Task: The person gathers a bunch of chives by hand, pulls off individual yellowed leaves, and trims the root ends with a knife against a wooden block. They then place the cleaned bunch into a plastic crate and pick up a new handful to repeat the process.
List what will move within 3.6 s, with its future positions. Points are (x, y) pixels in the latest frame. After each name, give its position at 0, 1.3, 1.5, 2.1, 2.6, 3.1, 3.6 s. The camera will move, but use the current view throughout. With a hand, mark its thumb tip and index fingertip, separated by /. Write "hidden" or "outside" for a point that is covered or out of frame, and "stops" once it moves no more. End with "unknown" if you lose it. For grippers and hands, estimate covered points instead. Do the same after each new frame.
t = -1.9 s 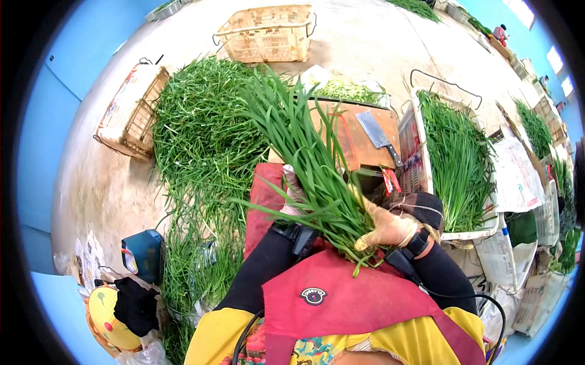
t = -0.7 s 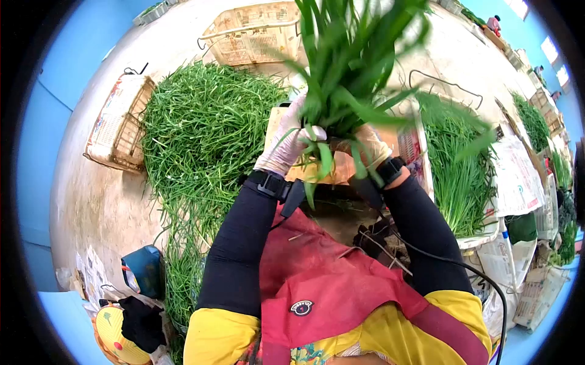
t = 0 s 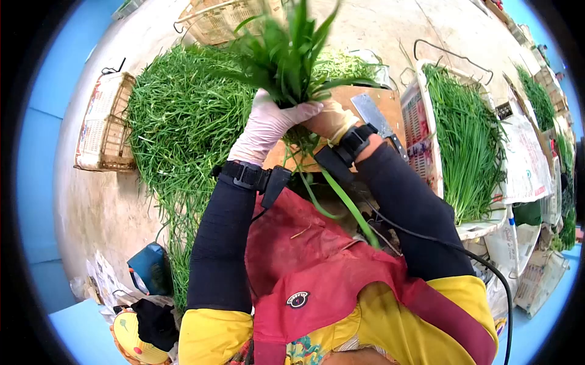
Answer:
bunch of green chives: (291, 87) (278, 82) (284, 83) (274, 115) (385, 252) (216, 191) (107, 177)
left hand: (319, 108)/(309, 87) (283, 124)/(284, 111) (311, 115)/(302, 87) (305, 116)/(296, 104) (540, 165)/(487, 113) unknown
right hand: (297, 115)/(292, 107) (289, 101)/(287, 91) (281, 112)/(279, 91) (364, 138)/(362, 110) (434, 280)/(407, 167) (367, 252)/(351, 238) (374, 244)/(377, 193)

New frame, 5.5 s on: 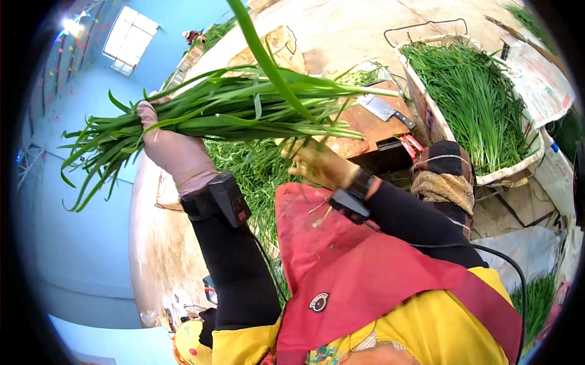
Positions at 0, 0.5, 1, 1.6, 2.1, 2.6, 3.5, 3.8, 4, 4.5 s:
bunch of green chives: (219, 109) (200, 124) (220, 141) (226, 150) (218, 145) (228, 151) (225, 166) (219, 174) (222, 173) (231, 177)
left hand: (141, 105)/(156, 92) (122, 121)/(137, 111) (132, 134)/(145, 123) (149, 130)/(165, 125) (140, 134)/(152, 125) (145, 146)/(156, 135) (155, 163)/(166, 150) (149, 173)/(161, 161) (151, 177)/(164, 167) (148, 185)/(162, 178)
right hand: (297, 159)/(289, 149) (357, 170)/(358, 173) (318, 151)/(300, 139) (320, 187)/(294, 164) (371, 214)/(369, 210) (312, 168)/(307, 156) (345, 175)/(350, 177) (347, 172)/(347, 160) (325, 162)/(328, 161) (332, 180)/(328, 174)

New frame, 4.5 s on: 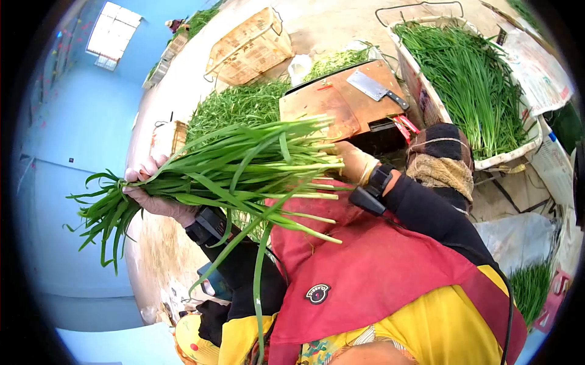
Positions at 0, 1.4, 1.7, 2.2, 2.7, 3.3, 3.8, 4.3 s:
bunch of green chives: (212, 169) (206, 182) (211, 177) (206, 180) (210, 180) (213, 170) (215, 162) (244, 174)
left hand: (123, 187)/(138, 176) (136, 185)/(150, 174) (142, 177)/(159, 167) (135, 181)/(148, 166) (137, 176)/(149, 161) (147, 164)/(162, 150) (127, 157)/(138, 144) (174, 177)/(187, 169)
right hand: (323, 165)/(319, 159) (338, 153)/(339, 152) (308, 174)/(309, 160) (362, 175)/(366, 171) (317, 175)/(324, 172) (294, 152)/(293, 159) (339, 153)/(334, 144) (333, 148)/(325, 148)

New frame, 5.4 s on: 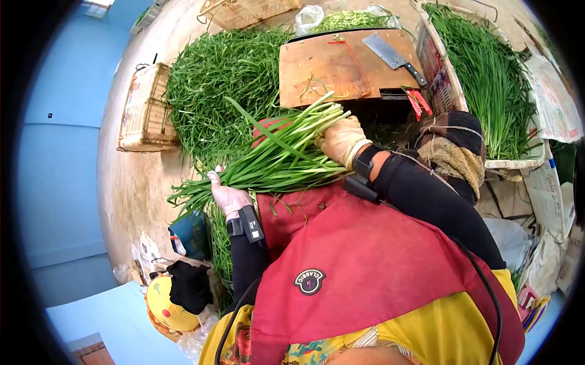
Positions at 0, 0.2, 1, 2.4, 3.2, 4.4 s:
right hand: (320, 137)/(321, 130) (329, 136)/(327, 132) (314, 139)/(306, 126) (340, 124)/(346, 122) (320, 132)/(320, 125) (326, 132)/(325, 129)

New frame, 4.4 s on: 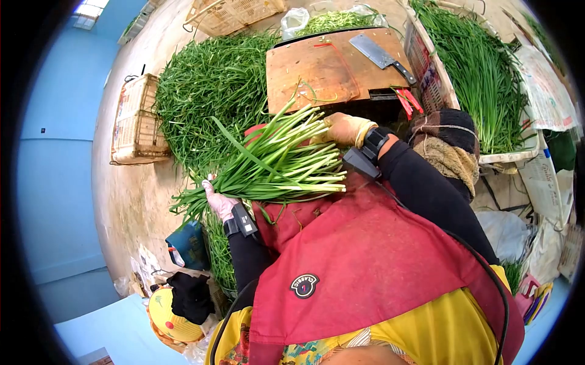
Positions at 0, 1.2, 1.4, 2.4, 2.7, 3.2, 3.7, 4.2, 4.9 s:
bunch of green chives: (261, 169) (258, 169) (256, 168) (246, 173) (249, 171) (248, 171) (255, 169) (244, 160) (237, 156)
left hand: (202, 178)/(211, 172) (203, 184)/(211, 176) (203, 183)/(211, 176) (193, 179)/(203, 172) (193, 179)/(202, 173) (188, 179)/(198, 170) (196, 184)/(206, 174) (195, 186)/(211, 177) (168, 186)/(172, 181)
right hand: (316, 139)/(315, 136) (345, 146)/(346, 144) (345, 124)/(345, 118) (294, 144)/(289, 137) (338, 109)/(341, 109) (300, 139)/(299, 134) (370, 133)/(370, 131) (340, 149)/(331, 149) (307, 138)/(306, 143)

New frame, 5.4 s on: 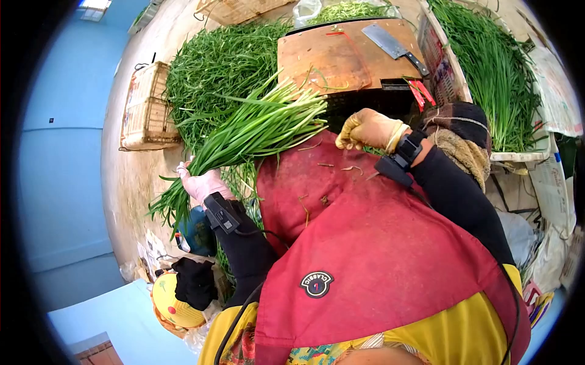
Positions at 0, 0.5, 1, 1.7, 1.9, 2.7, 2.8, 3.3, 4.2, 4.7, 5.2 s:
bunch of green chives: (242, 137) (241, 138) (239, 139) (217, 89) (272, 151) (302, 158) (302, 153) (306, 146) (318, 161) (320, 179) (331, 177)
left hand: (177, 163)/(182, 158) (175, 164)/(180, 158) (175, 164)/(179, 161) (125, 110)/(141, 88) (256, 212)/(257, 191) (259, 132)/(258, 119) (287, 121)/(279, 106) (296, 106)/(296, 99) (312, 129)/(314, 126) (306, 114)/(305, 112) (361, 141)/(370, 129)
right hand: (349, 140)/(342, 142) (314, 138)/(311, 126) (381, 133)/(379, 132) (337, 118)/(319, 136) (368, 103)/(331, 116) (335, 98)/(317, 100) (332, 96)/(315, 96) (335, 89)/(318, 83) (339, 103)/(313, 86) (363, 118)/(341, 107) (380, 127)/(357, 115)

